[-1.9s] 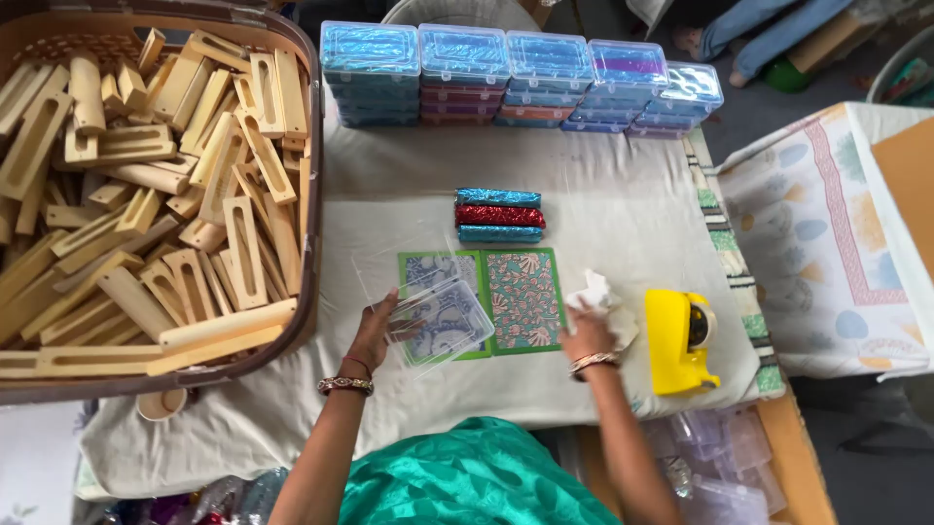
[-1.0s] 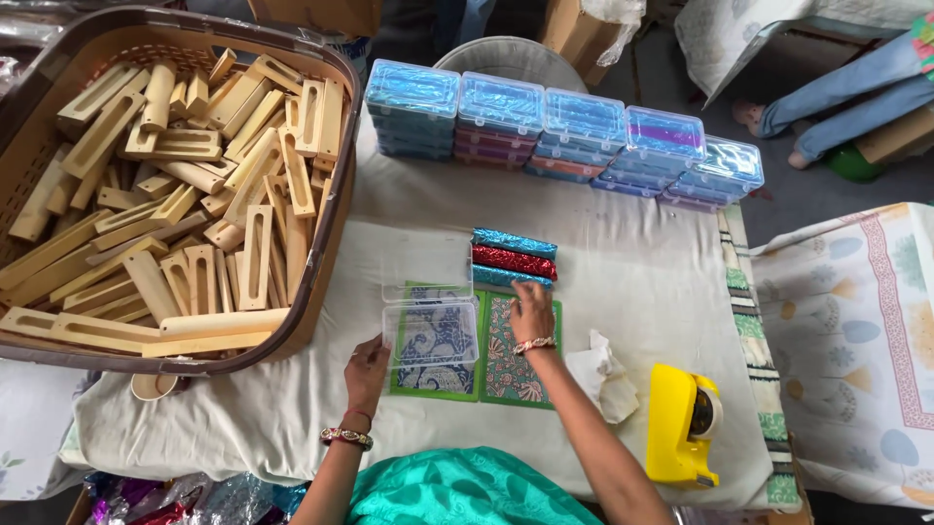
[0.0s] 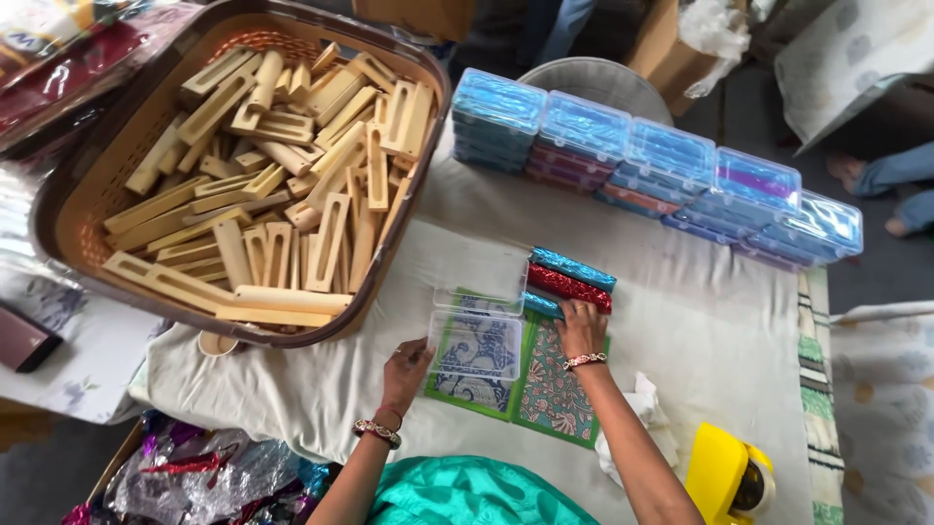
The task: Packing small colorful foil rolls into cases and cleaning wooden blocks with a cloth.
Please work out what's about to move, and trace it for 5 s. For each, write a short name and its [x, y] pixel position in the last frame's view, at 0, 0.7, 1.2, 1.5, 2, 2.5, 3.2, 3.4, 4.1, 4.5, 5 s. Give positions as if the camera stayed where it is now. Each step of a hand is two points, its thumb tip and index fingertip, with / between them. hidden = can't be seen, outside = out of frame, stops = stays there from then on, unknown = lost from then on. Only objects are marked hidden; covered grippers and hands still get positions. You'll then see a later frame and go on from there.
clear plastic hinged case: [474, 344] [485, 341] [493, 347] stops
blue foil roll: [552, 306] [576, 348] [511, 351] [491, 336] [493, 332] [498, 331] [510, 333] [508, 332] [508, 327] [505, 327] [500, 325]
left hand: [432, 350]/[427, 341] [443, 351]/[438, 338] [455, 349]/[455, 336] [455, 353]/[456, 337] [455, 353]/[456, 340] [473, 339]/[478, 316] [473, 332]/[476, 315] [472, 332]/[475, 317] [470, 328]/[472, 311] [459, 329]/[472, 308] [456, 342]/[453, 311]
right hand: [556, 320]/[562, 301] [577, 356]/[582, 340] [522, 365]/[524, 352] [514, 345]/[506, 330] [511, 344]/[507, 326] [507, 345]/[503, 323] [541, 350]/[549, 335] [539, 349]/[549, 323] [538, 344]/[538, 330] [537, 346]/[541, 330] [575, 309]/[583, 289]

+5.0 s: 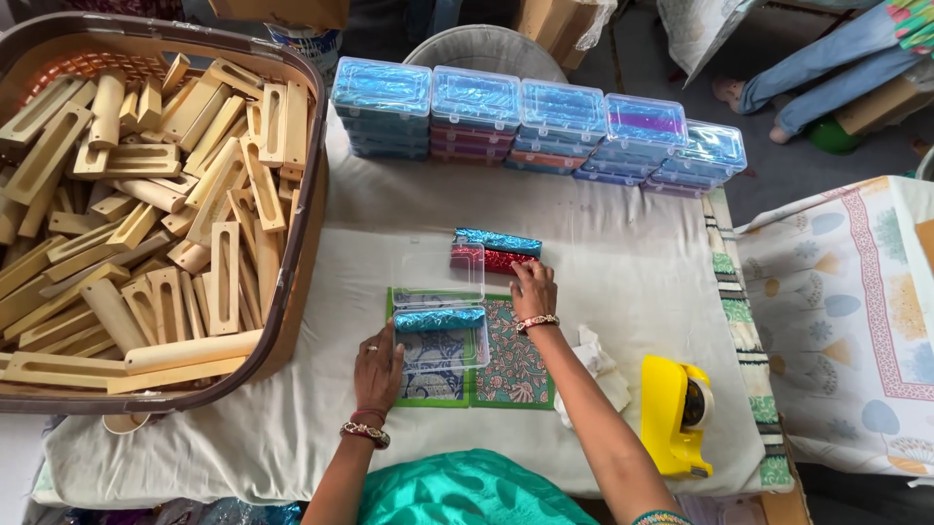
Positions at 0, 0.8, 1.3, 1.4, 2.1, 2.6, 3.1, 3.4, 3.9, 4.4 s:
red foil roll: [493, 261] [495, 262] [512, 281] [526, 297] [455, 356] [439, 347] [441, 344] [445, 341] [441, 335] [439, 335]
left hand: [399, 346]/[389, 316] [401, 348]/[390, 319] [401, 347]/[390, 318] [401, 347]/[390, 319] [383, 337]/[386, 320] [417, 366]/[404, 326] [417, 359]/[417, 333] [419, 357]/[414, 333] [409, 348]/[407, 330] [396, 341]/[390, 333]
right hand: [512, 284]/[514, 263] [509, 280]/[509, 254] [520, 298]/[527, 279] [536, 321]/[544, 306] [469, 368]/[468, 344] [456, 357]/[458, 340] [464, 344]/[466, 321] [478, 346]/[477, 327] [477, 338]/[475, 320] [489, 332]/[490, 324]

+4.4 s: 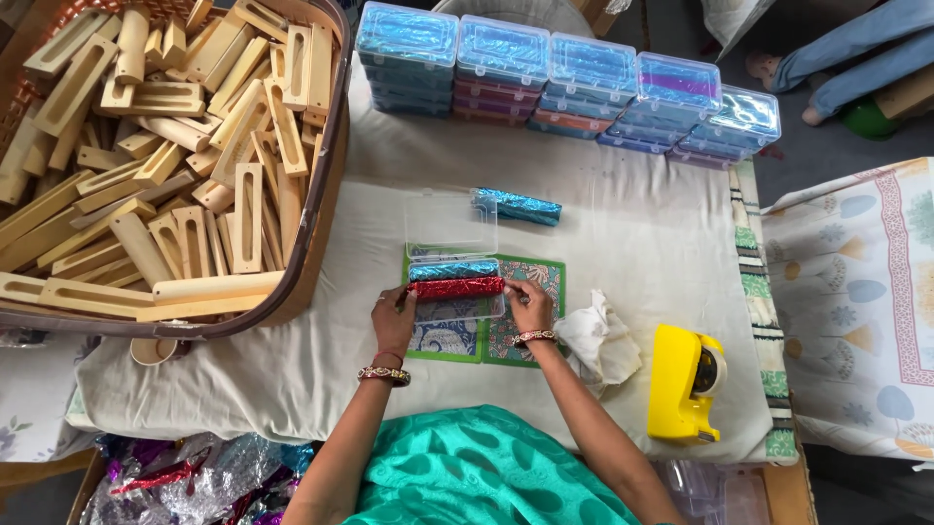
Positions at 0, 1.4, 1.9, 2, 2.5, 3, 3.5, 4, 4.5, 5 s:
clear plastic hinged case: [455, 289] [456, 288] [456, 286] [458, 284] [460, 286] [459, 276] [476, 271] [476, 271] [476, 271] [468, 280]
red foil roll: [457, 287] [458, 286] [460, 284] [465, 281] [479, 266] stops
blue foil roll: [517, 206] [517, 206] [517, 206] [517, 206] [517, 203] [519, 207] [579, 279] [523, 307] [486, 307] [463, 294]
left hand: [415, 292]/[408, 284] [412, 293]/[410, 285] [428, 307]/[414, 283] [426, 306]/[413, 281] [417, 301]/[412, 292] [414, 281]/[412, 273] [502, 277]/[499, 262] [516, 301]/[521, 305] [479, 302]/[483, 297] [413, 296]/[408, 275]
right hand: [507, 289]/[507, 281] [497, 283]/[496, 272] [493, 293]/[490, 278] [503, 282]/[502, 270] [528, 220]/[533, 197] [530, 225]/[534, 204] [597, 298]/[586, 287] [534, 337]/[546, 307] [506, 336]/[506, 303] [490, 311]/[483, 285]

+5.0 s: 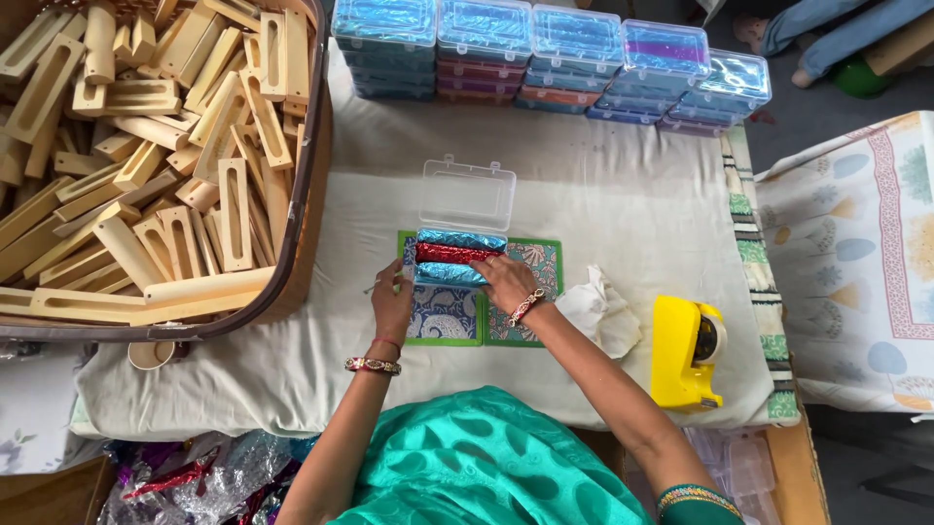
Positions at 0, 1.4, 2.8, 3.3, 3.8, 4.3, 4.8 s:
clear plastic hinged case: [458, 258] [455, 250] [462, 250] [492, 244] [496, 240] stops
blue foil roll: [455, 274] [455, 268] [460, 267] [489, 262] [494, 259] stops
left hand: [405, 278]/[399, 259] [467, 283]/[469, 259] [423, 274]/[410, 250] [454, 265]/[445, 244] [465, 266]/[453, 238] [465, 253]/[450, 235] [460, 259]/[450, 232]
right hand: [484, 288]/[475, 263] [494, 282]/[501, 268] [508, 273]/[513, 261] [527, 276]/[533, 266] [526, 276]/[532, 269] [528, 268]/[543, 250] [527, 258]/[531, 239]

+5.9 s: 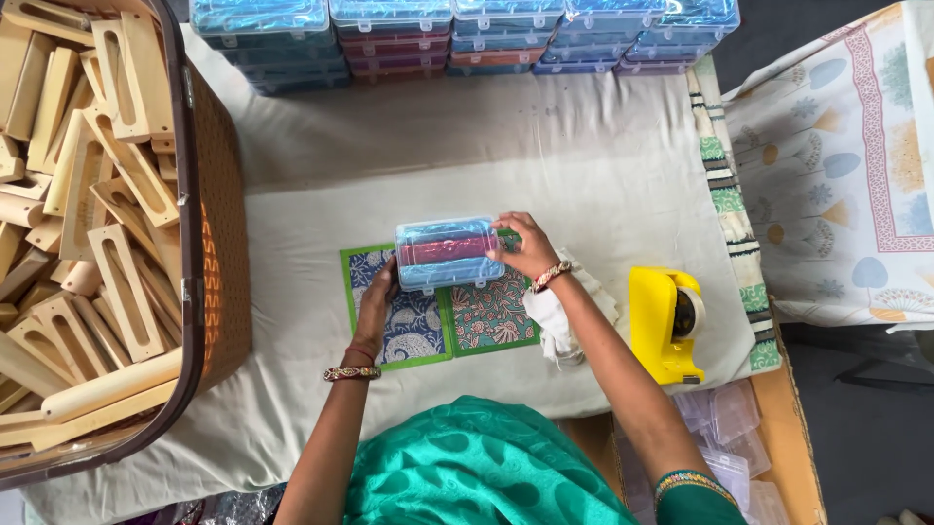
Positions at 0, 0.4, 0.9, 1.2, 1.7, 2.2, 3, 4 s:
clear plastic hinged case: [448, 254] [446, 258] [444, 261] [444, 261] [445, 261] [443, 262] [444, 258] [515, 251]
left hand: [393, 274]/[393, 254] [410, 281]/[398, 261] [409, 279]/[393, 257] [406, 285]/[401, 256] [412, 290]/[403, 262] [424, 306]/[400, 258] [407, 279]/[392, 263] [444, 275]/[435, 259]
right hand: [487, 256]/[493, 226] [490, 259]/[497, 240] [487, 265]/[491, 256] [483, 266]/[490, 257] [484, 265]/[490, 259] [484, 266]/[489, 260] [488, 259]/[491, 256] [543, 259]/[545, 250]

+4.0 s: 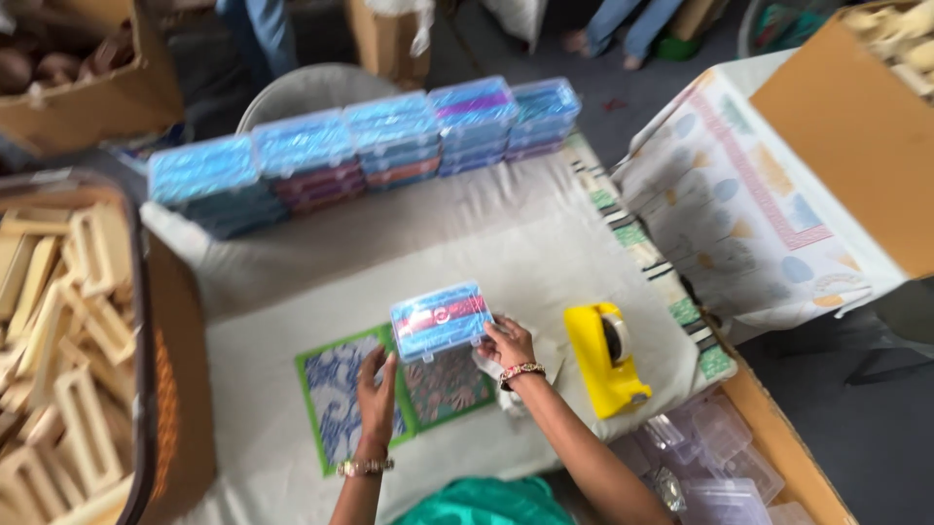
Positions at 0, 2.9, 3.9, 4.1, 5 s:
clear plastic hinged case: [442, 321] [547, 80] [548, 101] stops
white cloth: [525, 367] [525, 367] [534, 358] [550, 349] [528, 338]
left hand: [395, 360]/[387, 348] [424, 426]/[400, 408] [421, 399]/[410, 369] [383, 441]/[376, 413] [224, 493]/[226, 484]
right hand: [486, 324]/[489, 316] [562, 125]/[585, 113] [525, 392]/[519, 366] [554, 359]/[552, 341] [520, 363]/[523, 341]

